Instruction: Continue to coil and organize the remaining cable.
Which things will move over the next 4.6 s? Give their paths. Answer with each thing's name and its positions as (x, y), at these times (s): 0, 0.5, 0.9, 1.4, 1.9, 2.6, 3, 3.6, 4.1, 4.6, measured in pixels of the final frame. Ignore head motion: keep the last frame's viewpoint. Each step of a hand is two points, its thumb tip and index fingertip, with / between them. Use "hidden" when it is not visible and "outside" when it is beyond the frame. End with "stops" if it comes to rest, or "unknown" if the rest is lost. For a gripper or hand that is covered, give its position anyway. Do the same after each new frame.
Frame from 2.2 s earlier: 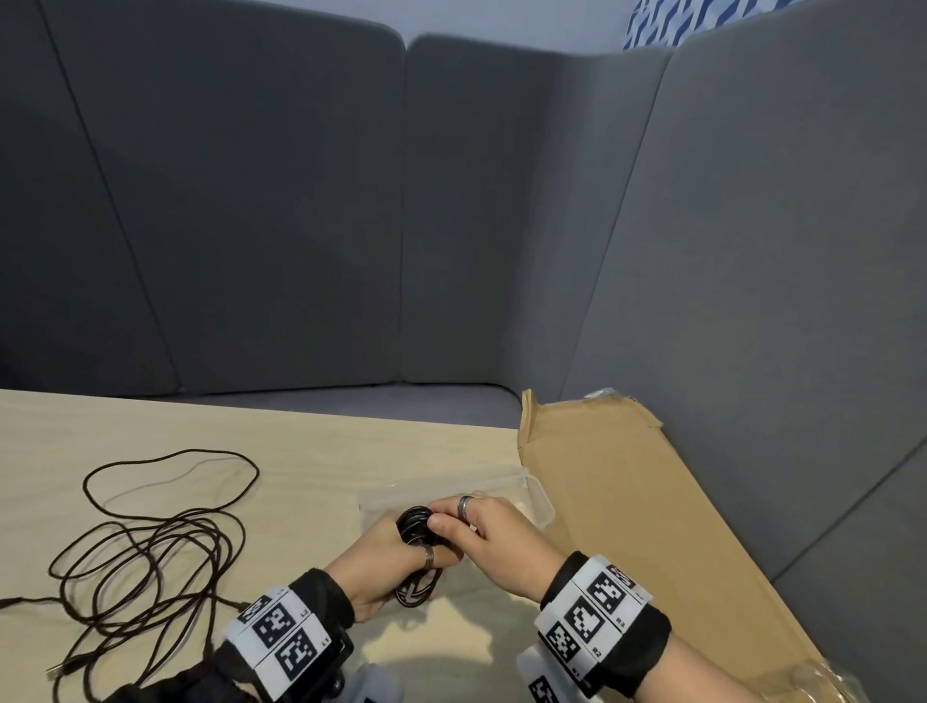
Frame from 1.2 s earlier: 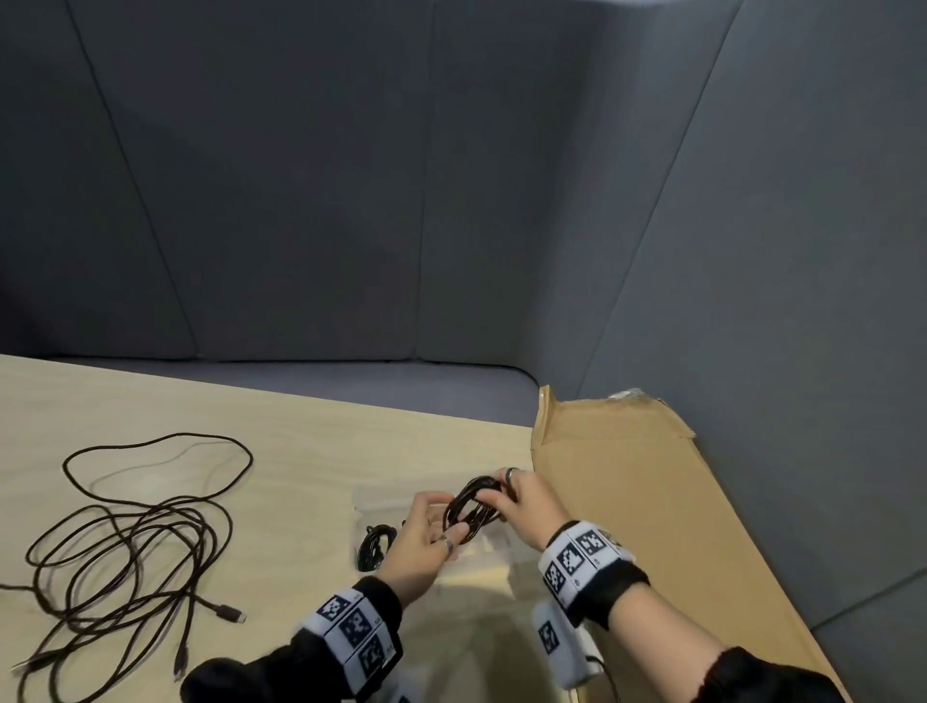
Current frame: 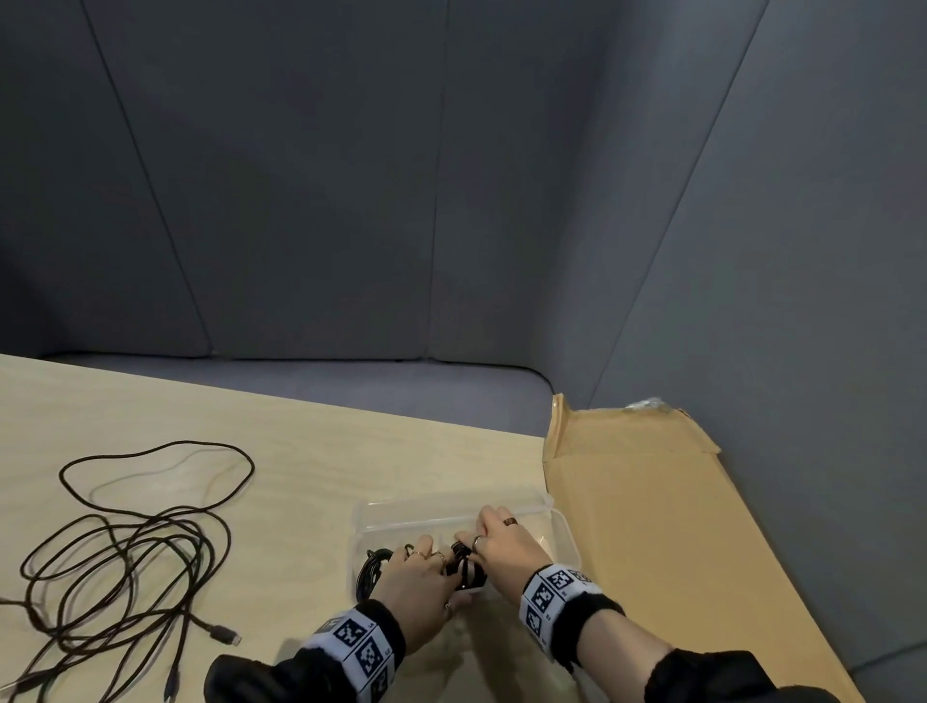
small coiled black cable: (465, 567) (467, 559) (466, 561) (465, 565) (454, 577) (443, 590) (442, 623) stops
long thick black USB cable: (127, 573) (127, 573) (127, 573) (127, 573) (127, 573) (135, 565) (143, 585) (281, 523) (347, 471) (434, 568)
left hand: (470, 589)/(457, 563) (472, 588)/(457, 588) (472, 591)/(457, 590) (463, 594)/(452, 591) (378, 579)/(396, 577) (194, 649)/(202, 639) (271, 553)/(267, 566) (158, 390)/(152, 405) outside/(32, 357) (251, 429)/(231, 474)
right hand: (475, 547)/(467, 534) (479, 568)/(481, 551) (482, 567)/(487, 545) (480, 571)/(487, 548) (453, 616)/(468, 598) (462, 587)/(452, 578) (287, 693)/(331, 583) (299, 620)/(317, 683) (558, 505)/(591, 540) (595, 495)/(603, 456)

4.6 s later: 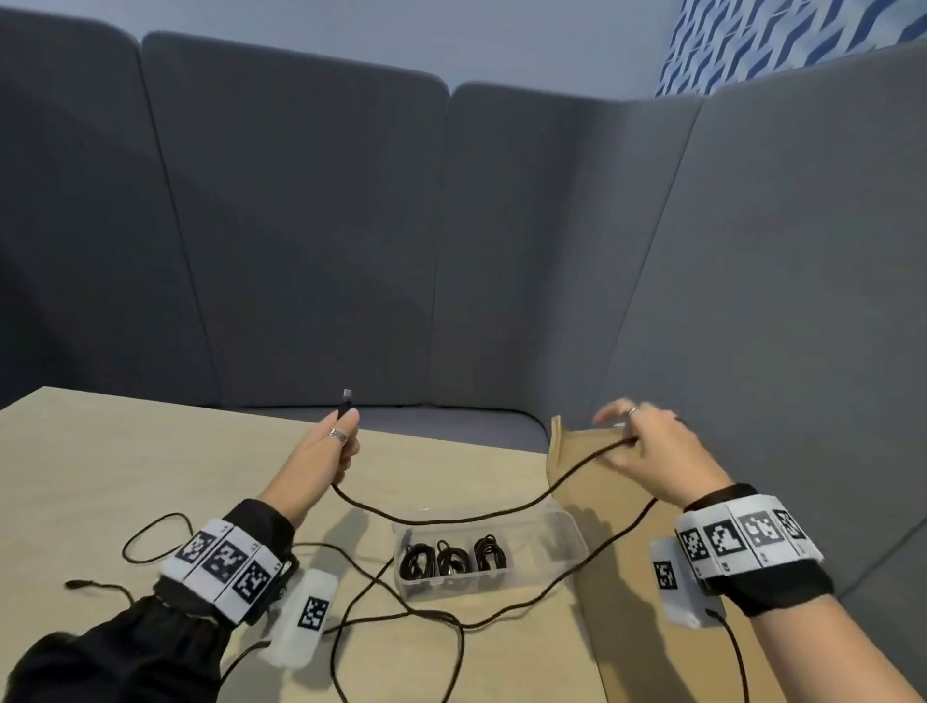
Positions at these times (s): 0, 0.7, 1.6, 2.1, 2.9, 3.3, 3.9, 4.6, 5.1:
long thick black USB cable: (478, 517) (444, 520) (430, 501) (419, 529) (367, 480) (420, 464) (421, 488) (378, 431) (312, 422)
left hand: (354, 410)/(346, 438) (443, 499)/(464, 553) (421, 424)/(456, 421) (446, 499)/(485, 543) (237, 300)/(257, 280) (408, 394)/(464, 376) (427, 433)/(487, 422) (364, 352)/(398, 343) (281, 334)/(318, 320)
right hand: (592, 452)/(596, 426) (486, 451)/(522, 473) (418, 530)/(408, 542) (457, 509)/(505, 492) (567, 613)/(579, 625) (409, 573)/(407, 510) (429, 538)/(432, 539) (448, 595)/(467, 642) (537, 545)/(553, 584)

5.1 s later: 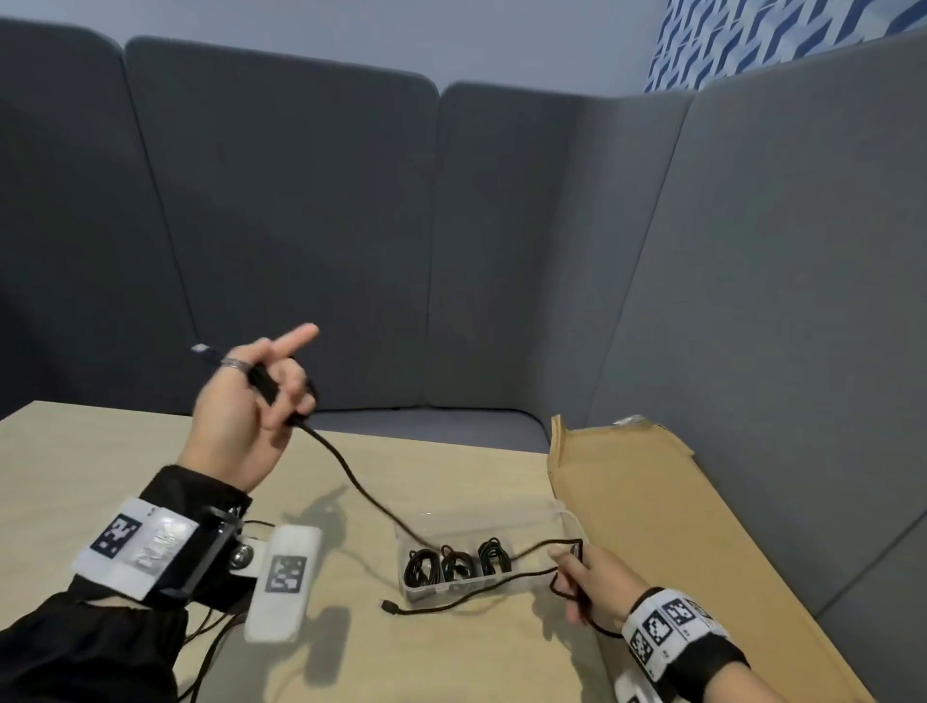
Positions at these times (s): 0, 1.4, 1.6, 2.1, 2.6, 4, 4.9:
long thick black USB cable: (311, 432) (447, 524) (423, 454) (312, 421) (446, 519) (353, 404) (408, 467)
left hand: (277, 344)/(315, 328) (472, 465)/(500, 498) (430, 391)/(448, 382) (265, 342)/(295, 324) (481, 527)/(474, 539) (384, 354)/(417, 360) (440, 405)/(475, 428)
right hand: (542, 548)/(560, 587) (475, 452)/(488, 479) (449, 551)/(448, 578) (525, 563)/(517, 594) (500, 506)/(492, 529) (430, 571)/(437, 461) (456, 453)/(434, 421)

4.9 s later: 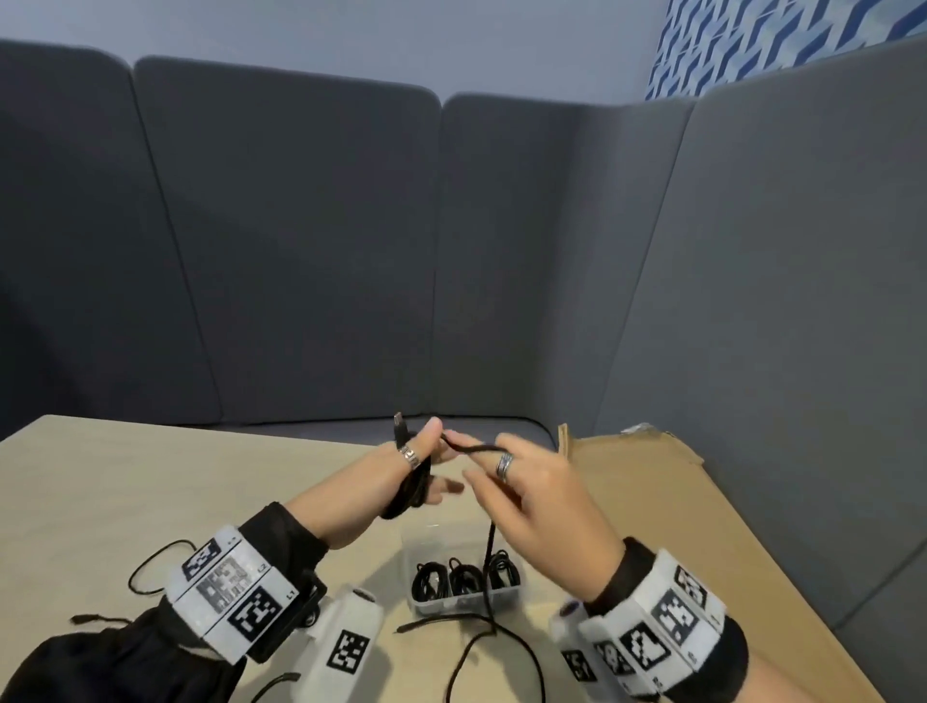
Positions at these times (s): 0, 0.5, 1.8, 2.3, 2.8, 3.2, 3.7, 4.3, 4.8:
long thick black USB cable: (414, 483) (364, 404) (426, 522) (404, 444) (434, 481) (430, 456) (437, 470) (470, 515) (468, 498)
left hand: (446, 420)/(482, 441) (372, 363)/(382, 331) (483, 470)/(511, 532) (441, 413)/(457, 434) (476, 428)/(495, 475) (449, 424)/(485, 443) (452, 422)/(476, 441) (496, 480)/(461, 527) (479, 506)/(476, 497)
right hand: (463, 468)/(440, 436) (450, 606)/(429, 624) (527, 424)/(524, 426) (470, 560)/(463, 597) (490, 466)/(473, 469) (477, 536)/(483, 572) (448, 563)/(472, 560) (453, 534)/(448, 498) (465, 471)/(460, 481)

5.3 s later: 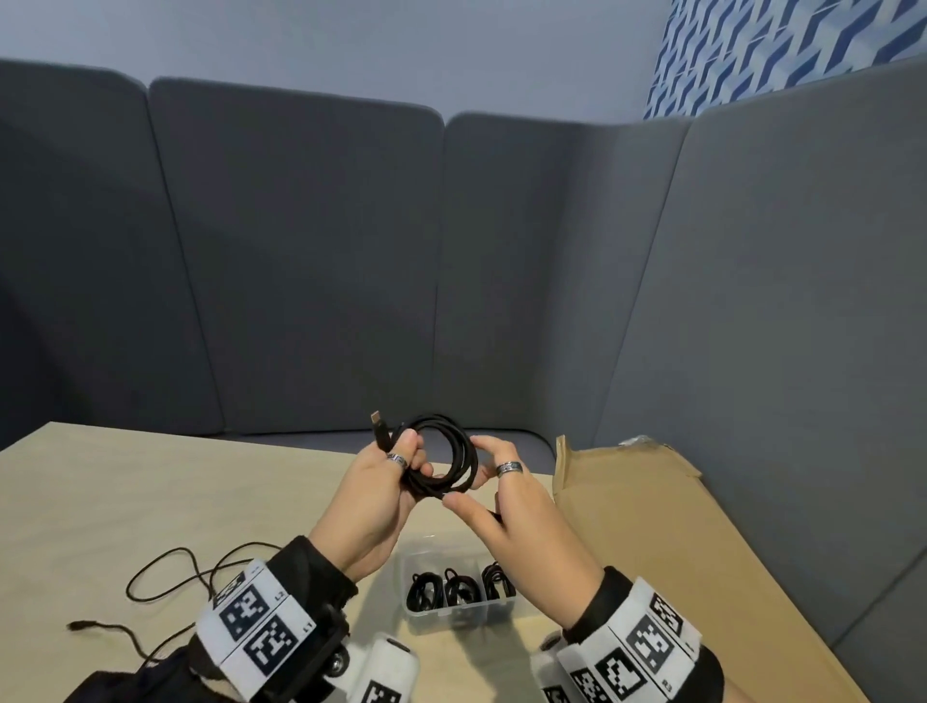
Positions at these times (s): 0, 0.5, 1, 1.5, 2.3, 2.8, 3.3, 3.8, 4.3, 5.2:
long thick black USB cable: (437, 457) (435, 504) (435, 502) (427, 454) (447, 468) (447, 472) (442, 467) (444, 456) (435, 468) (405, 448)
left hand: (409, 429)/(423, 441) (434, 467)/(433, 456) (429, 467)/(439, 457) (399, 432)/(387, 443) (425, 439)/(446, 418) (429, 440)/(444, 430) (422, 436)/(438, 422) (444, 443)/(444, 441) (457, 484)/(479, 441) (458, 470)/(429, 406)
right hand: (444, 488)/(459, 441) (430, 530)/(438, 487) (460, 474)/(477, 476) (440, 503)/(429, 515) (451, 467)/(443, 462) (459, 464)/(484, 431) (428, 467)/(432, 463) (500, 420)/(496, 426) (478, 439)/(472, 445) (490, 440)/(482, 449)

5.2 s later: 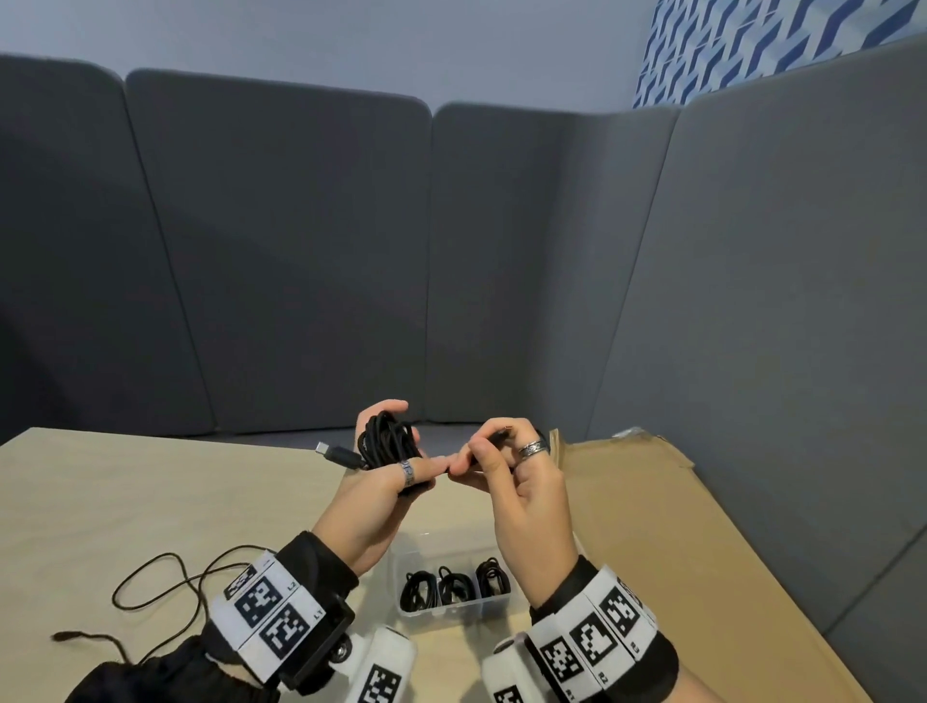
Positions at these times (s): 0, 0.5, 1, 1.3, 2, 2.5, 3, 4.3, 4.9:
long thick black USB cable: (391, 449) (421, 458) (417, 470) (418, 473) (424, 486) (456, 536) (485, 551) (535, 616) (538, 550)
left hand: (447, 471)/(416, 405) (431, 432)/(452, 417) (426, 454)/(422, 447) (423, 445)/(419, 456) (405, 467)/(419, 471) (440, 503)/(452, 494) (473, 503)/(485, 534) (570, 610)/(571, 590) (530, 577)/(529, 552)
right hand: (479, 440)/(471, 450) (437, 458)/(432, 469) (434, 466)/(425, 468) (451, 445)/(412, 468) (442, 477)/(428, 467) (468, 526)/(469, 519) (494, 557)/(483, 531) (535, 585)/(521, 576) (537, 532)/(527, 527)

